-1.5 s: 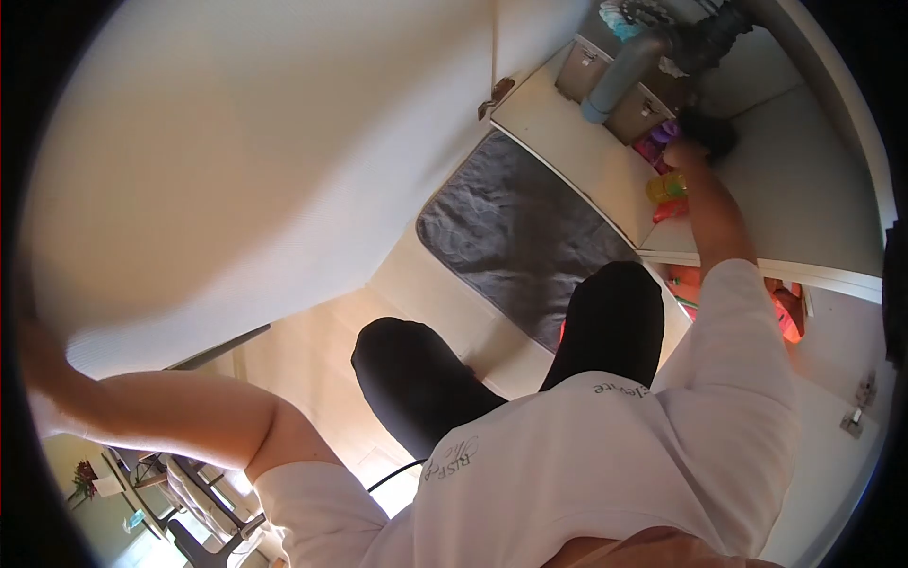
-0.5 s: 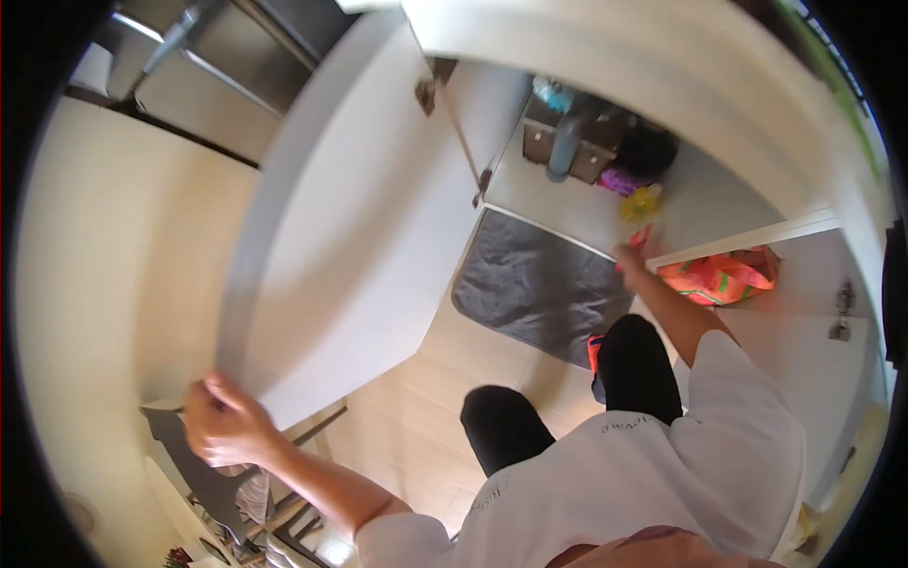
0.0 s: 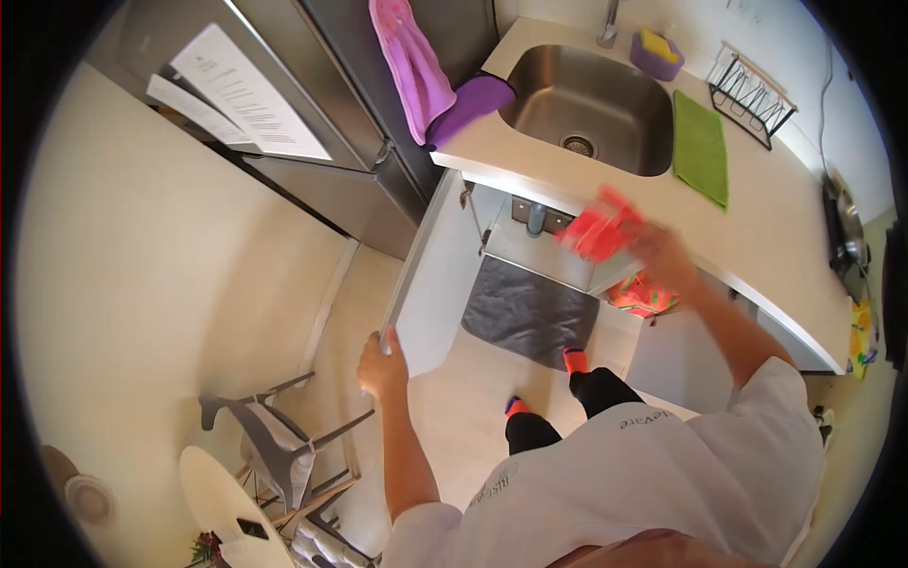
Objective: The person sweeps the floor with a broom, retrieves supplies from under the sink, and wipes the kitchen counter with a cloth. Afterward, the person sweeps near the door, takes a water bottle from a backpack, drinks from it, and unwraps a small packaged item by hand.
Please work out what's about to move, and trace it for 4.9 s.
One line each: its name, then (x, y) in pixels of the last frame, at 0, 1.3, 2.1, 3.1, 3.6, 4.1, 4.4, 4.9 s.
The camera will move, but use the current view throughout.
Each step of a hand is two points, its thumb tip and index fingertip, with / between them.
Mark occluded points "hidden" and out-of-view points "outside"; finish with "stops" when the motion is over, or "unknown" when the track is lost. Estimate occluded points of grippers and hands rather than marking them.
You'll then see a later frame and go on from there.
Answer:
small red packet: (602, 226) (752, 173) (756, 190) stops
white cabinet door: (433, 277) (507, 279) (500, 286) (571, 249) (589, 236) (556, 190) hidden hidden
white cabinet door: (678, 362) (678, 362) (678, 362) (685, 331) (685, 293) hidden hidden hidden
purple cloth: (471, 108) (471, 108) (471, 108) (471, 108) (471, 108) (471, 108) (478, 98) (479, 87)
left hand: (390, 328)/(374, 335) (548, 363)/(517, 332) (504, 381)/(479, 349) (607, 303)/(614, 255) (610, 234)/(604, 218) (507, 149)/(475, 128) (487, 138)/(474, 117) (495, 121)/(474, 102)
right hand: (629, 247)/(624, 230) (756, 191)/(759, 180) (702, 185)/(701, 182) (697, 341)/(679, 344) (676, 283)/(672, 277) (524, 120)/(519, 106) (461, 111)/(464, 87) (459, 95)/(467, 72)

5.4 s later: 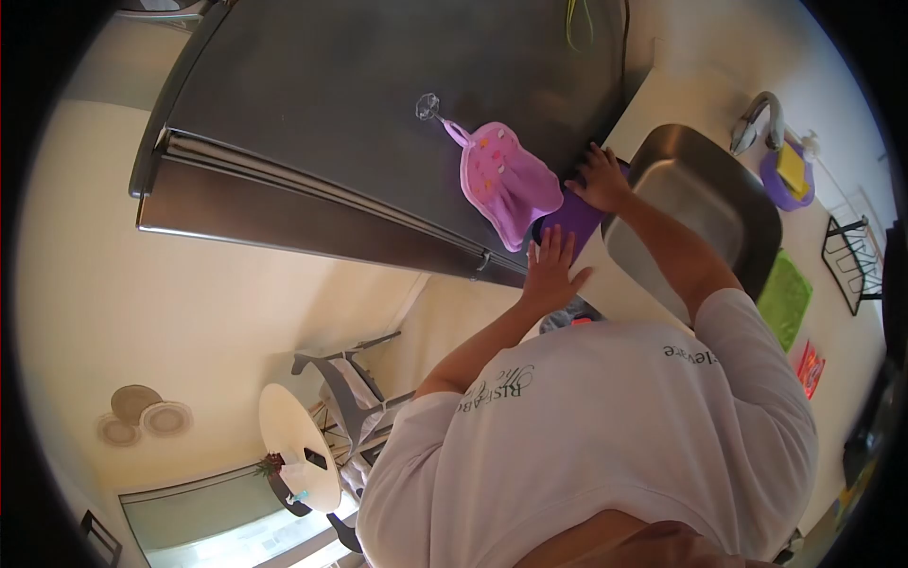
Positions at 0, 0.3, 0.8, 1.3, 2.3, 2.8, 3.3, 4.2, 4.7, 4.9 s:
green cloth: (785, 298) (785, 298) (785, 298) (785, 298) (784, 326) (782, 341) stops
purple cloth: (576, 217) (563, 232) (569, 217) (576, 214) (597, 213) (597, 213) (597, 213) hidden hidden hidden
left hand: (588, 272)/(568, 233) (570, 274)/(553, 245) (571, 254)/(562, 227) (570, 271)/(564, 248) (657, 292)/(660, 288) (743, 403)/(743, 398) (755, 530)/(755, 529) unknown
right hand: (572, 183)/(581, 165) (567, 205)/(570, 186) (573, 187)/(577, 163) (603, 216)/(609, 188) unknown

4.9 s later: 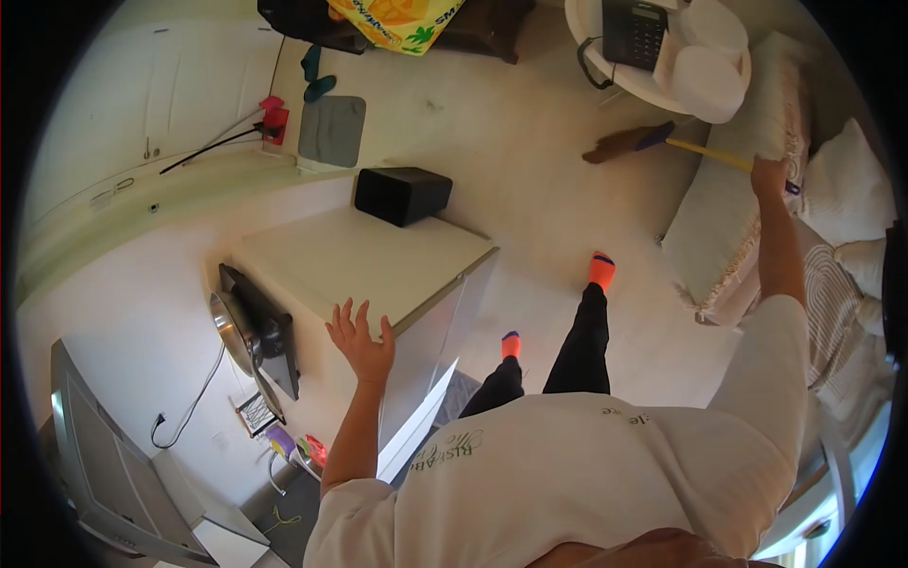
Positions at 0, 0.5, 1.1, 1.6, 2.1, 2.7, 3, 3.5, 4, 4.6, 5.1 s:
yellow-handled straw broom: (681, 143) (653, 249) (539, 226) (596, 159) (499, 132) (505, 183) (481, 115) (437, 88) (389, 63) (359, 55) (325, 55)
left hand: (383, 321)/(366, 304) (382, 325)/(367, 306) (382, 327)/(372, 307) (378, 323)/(366, 302) (372, 316)/(355, 297) (369, 316)/(352, 296) (370, 318)/(351, 298) (367, 319)/(349, 304) (339, 275)/(333, 270) (261, 156)/(265, 164) (238, 164)/(242, 172)
right hand: (759, 167)/(759, 167) (675, 363)/(681, 351) (492, 268)/(490, 272) (564, 202)/(566, 209) (502, 152)/(509, 158) (492, 149)/(497, 143) (460, 81)/(464, 71) (404, 67)/(408, 61) (344, 47)/(347, 43) (304, 47)/(298, 42) (272, 51)/(268, 51)

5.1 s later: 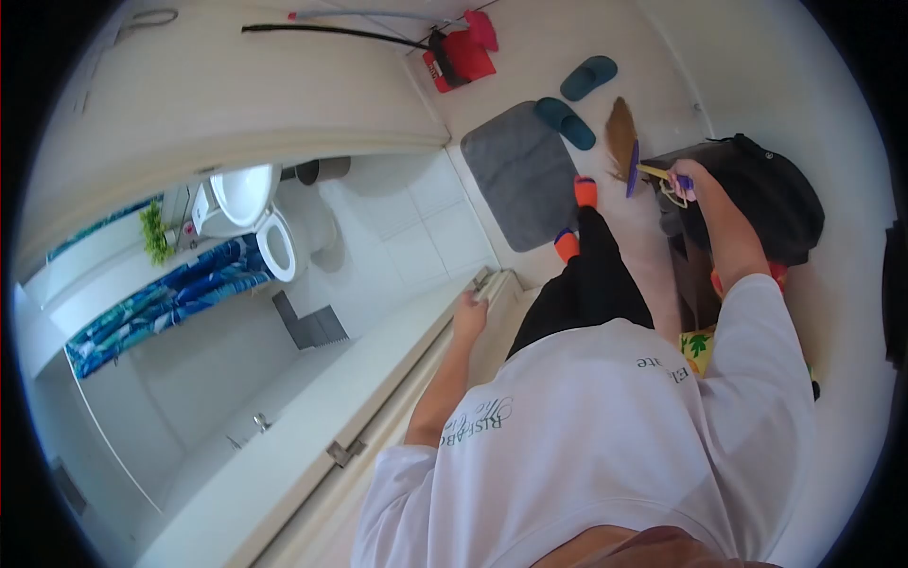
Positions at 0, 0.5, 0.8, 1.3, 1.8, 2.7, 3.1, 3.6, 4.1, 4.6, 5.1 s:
yellow-handled straw broom: (643, 169) (669, 83) (664, 61) (648, 67) (644, 53) (652, 76) (654, 78) (657, 77) (639, 101) (647, 147) (632, 76)
left hand: (485, 299)/(470, 291) (459, 213)/(442, 209) (429, 157)/(414, 153) (341, 95)/(341, 103) (366, 107)/(361, 103) (365, 119)/(359, 113) (362, 112)/(354, 105) (356, 98)/(346, 91) (361, 113)/(354, 102) (394, 53)/(388, 45) (395, 34)/(384, 26)
right hand: (665, 176)/(669, 176) (683, 89)/(687, 100) (685, 94)/(685, 104) (632, 107)/(635, 108) (620, 90)/(623, 94) (615, 106)/(627, 106) (616, 127)/(628, 123) (620, 132)/(636, 128) (594, 131)/(601, 132) (640, 132)/(635, 129) (614, 48)/(609, 48)

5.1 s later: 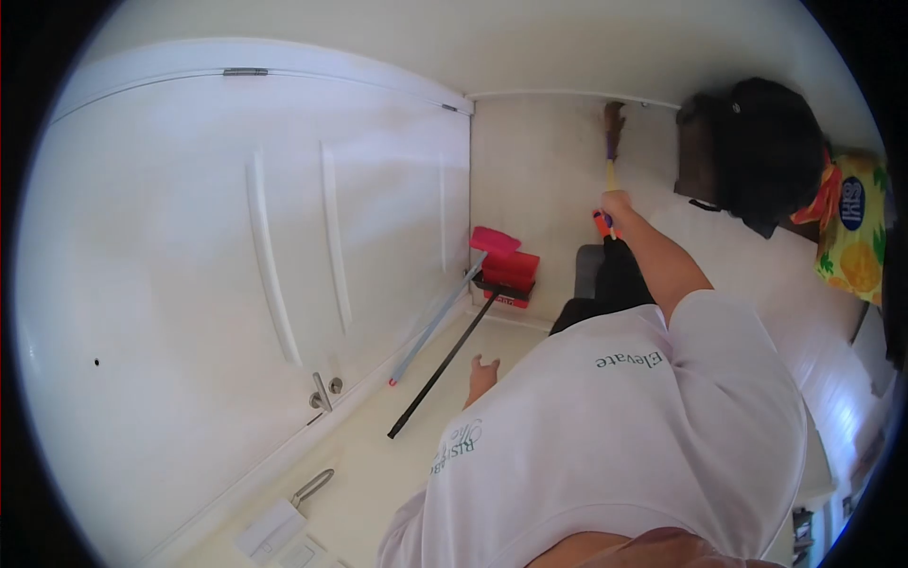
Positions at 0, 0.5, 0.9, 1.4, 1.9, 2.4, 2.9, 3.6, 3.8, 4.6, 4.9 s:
yellow-handled straw broom: (611, 170) (597, 169) (603, 173) (616, 180) (664, 157) (680, 113) (686, 84) stops
black backpack: (763, 153) (763, 153) (763, 153) (763, 153) (763, 153) (763, 153) (763, 153) (753, 145) (733, 142) (741, 149) (753, 156)
water bottle: hidden hidden hidden hidden hidden hidden hidden (806, 96) (788, 94) (789, 86) (792, 87)
left hand: (497, 362)/(478, 357) (468, 330)/(456, 330) (473, 320)/(475, 321) (488, 245)/(492, 243) (485, 314)/(479, 309) (555, 200)/(547, 197) (739, 125)/(725, 111) (789, 127)/(770, 100) (752, 126)/(732, 101) (768, 132)/(746, 98) (790, 140)/(762, 110)
right hand: (601, 200)/(599, 204) (609, 206)/(611, 211) (632, 234)/(631, 229) (682, 278)/(684, 261) (670, 126)/(673, 128) (717, 90)/(721, 76) (812, 235)/(814, 231) (809, 163)/(807, 145) (811, 164)/(822, 161) (818, 147)/(816, 139) (798, 169)/(793, 158)

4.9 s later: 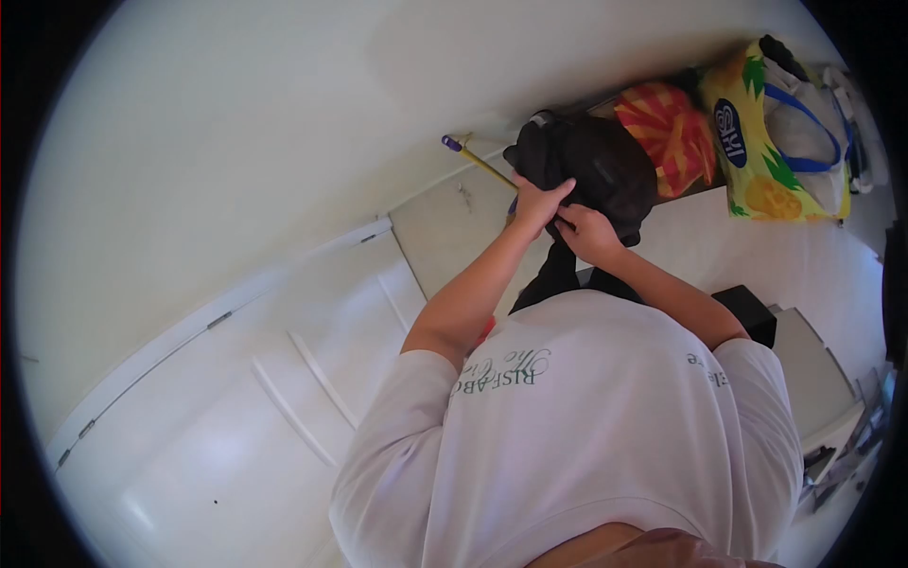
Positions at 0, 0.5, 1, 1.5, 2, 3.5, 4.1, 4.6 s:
black backpack: (585, 173) (579, 185) (577, 188) (571, 181) (574, 174) (585, 184) (589, 192) (576, 207)
water bottle: (539, 121) (549, 114) (549, 114) (549, 115) (540, 118) (539, 123) (535, 136) (532, 138)
left hand: (559, 185)/(526, 169) (553, 197)/(533, 179) (553, 195)/(540, 182) (562, 199)/(521, 160) (588, 169)/(571, 163) (583, 154)/(579, 158) (597, 189)/(591, 203) (605, 205)/(595, 218)
right hand: (560, 227)/(556, 214) (676, 131)/(688, 120) (667, 135)/(674, 124) (635, 220)/(633, 195) (646, 215)/(653, 203) (609, 237)/(611, 229) (630, 278)/(630, 268) (540, 150)/(532, 139)

